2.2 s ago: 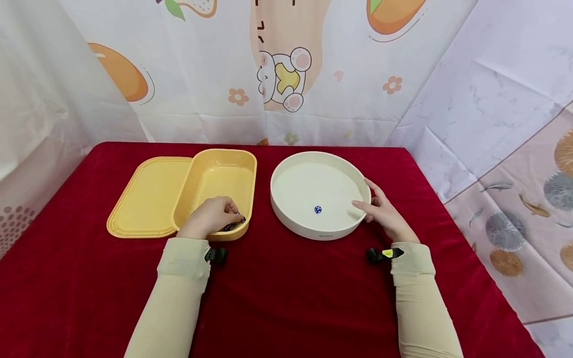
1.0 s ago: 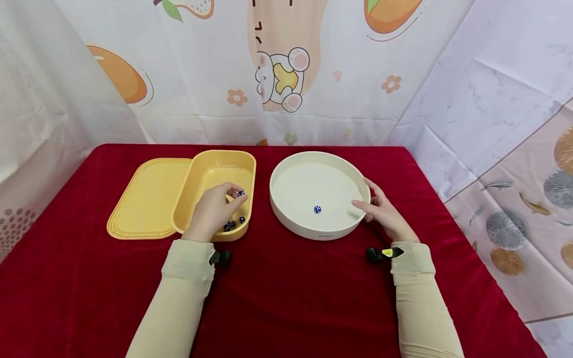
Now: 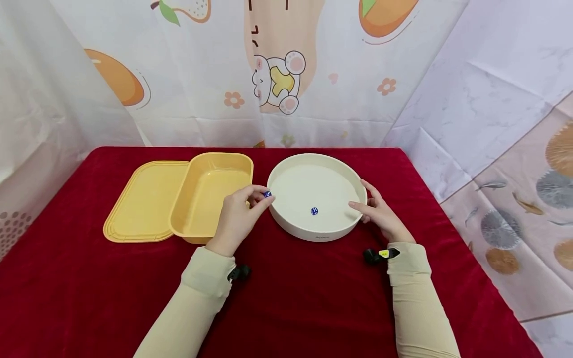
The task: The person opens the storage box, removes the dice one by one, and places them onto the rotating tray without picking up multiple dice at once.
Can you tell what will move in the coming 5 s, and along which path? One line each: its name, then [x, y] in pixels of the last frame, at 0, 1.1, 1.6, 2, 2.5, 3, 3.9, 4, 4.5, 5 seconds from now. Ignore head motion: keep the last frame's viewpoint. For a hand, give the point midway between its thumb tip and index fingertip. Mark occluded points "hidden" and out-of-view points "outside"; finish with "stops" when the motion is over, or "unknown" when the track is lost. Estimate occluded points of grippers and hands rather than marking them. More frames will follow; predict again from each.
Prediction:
blue die with white pips: [267, 194] [306, 202] [309, 205] [307, 209] [305, 211] [305, 213] stops
left hand: [269, 196] [307, 207] [309, 209] [307, 212] [304, 214] [303, 213] [306, 213] [304, 212] [290, 205] [257, 193]

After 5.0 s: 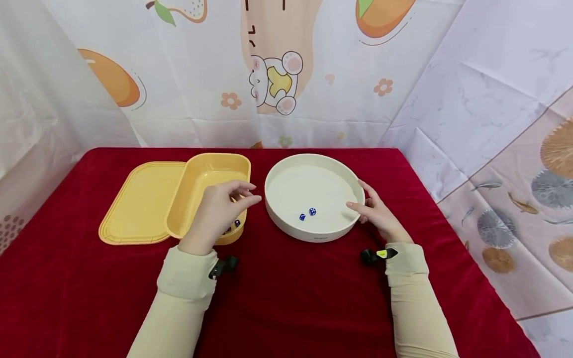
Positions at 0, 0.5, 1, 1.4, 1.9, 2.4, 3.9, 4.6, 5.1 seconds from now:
left hand: [255, 194] [220, 189] [226, 205] [231, 214] [233, 222] [234, 226] [234, 224] [235, 199] [241, 192]

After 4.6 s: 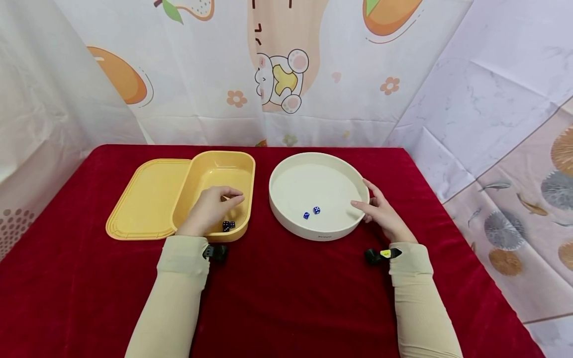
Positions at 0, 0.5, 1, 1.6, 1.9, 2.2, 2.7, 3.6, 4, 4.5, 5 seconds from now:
blue die with white pips: hidden hidden [254, 189] [271, 198] [276, 201] [283, 202] [292, 205] [304, 200] [310, 199] stops
left hand: [240, 197] [246, 190] [256, 194] [272, 203] [278, 205] [284, 207] [294, 209] [306, 204] stops

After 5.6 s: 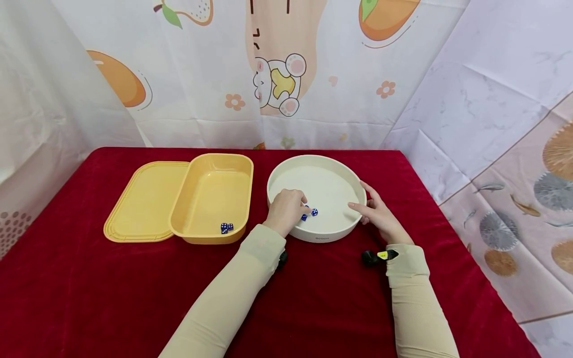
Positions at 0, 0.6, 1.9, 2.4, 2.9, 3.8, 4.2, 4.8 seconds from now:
left hand: [306, 208] [310, 207] [277, 196] [260, 194] [240, 191] [230, 211] [231, 222] [231, 228]

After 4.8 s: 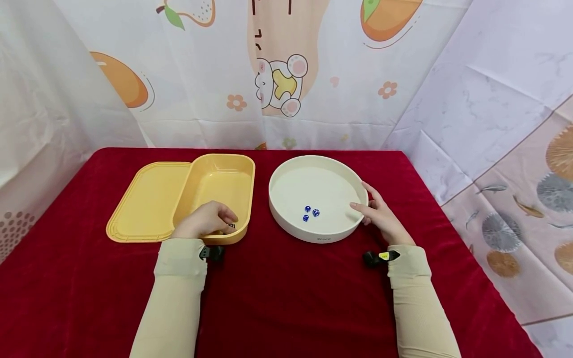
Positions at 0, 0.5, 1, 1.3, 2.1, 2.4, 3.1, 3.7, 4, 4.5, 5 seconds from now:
blue die with white pips: [232, 226] [233, 226] [234, 223] [236, 220] [237, 196] [240, 187] [255, 186] [279, 197] [291, 202] [304, 201] [317, 197]
left hand: [232, 228] [232, 230] [233, 227] [235, 225] [237, 199] [239, 189] [255, 187] [279, 199] [292, 204] [305, 204] [318, 199]

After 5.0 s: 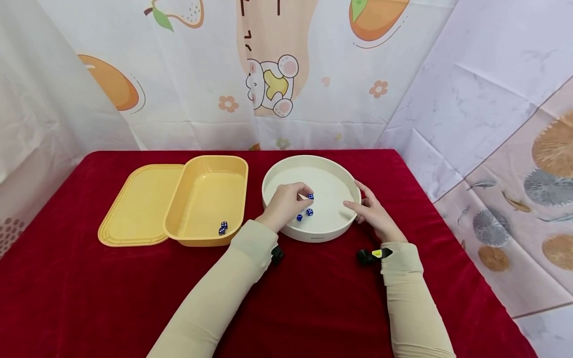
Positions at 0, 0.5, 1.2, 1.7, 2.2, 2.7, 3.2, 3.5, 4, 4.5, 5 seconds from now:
left hand: [311, 198] [319, 202] [315, 205] [314, 206] [314, 207] [316, 200] [313, 198] [306, 200] [275, 193] [256, 189] [234, 192]

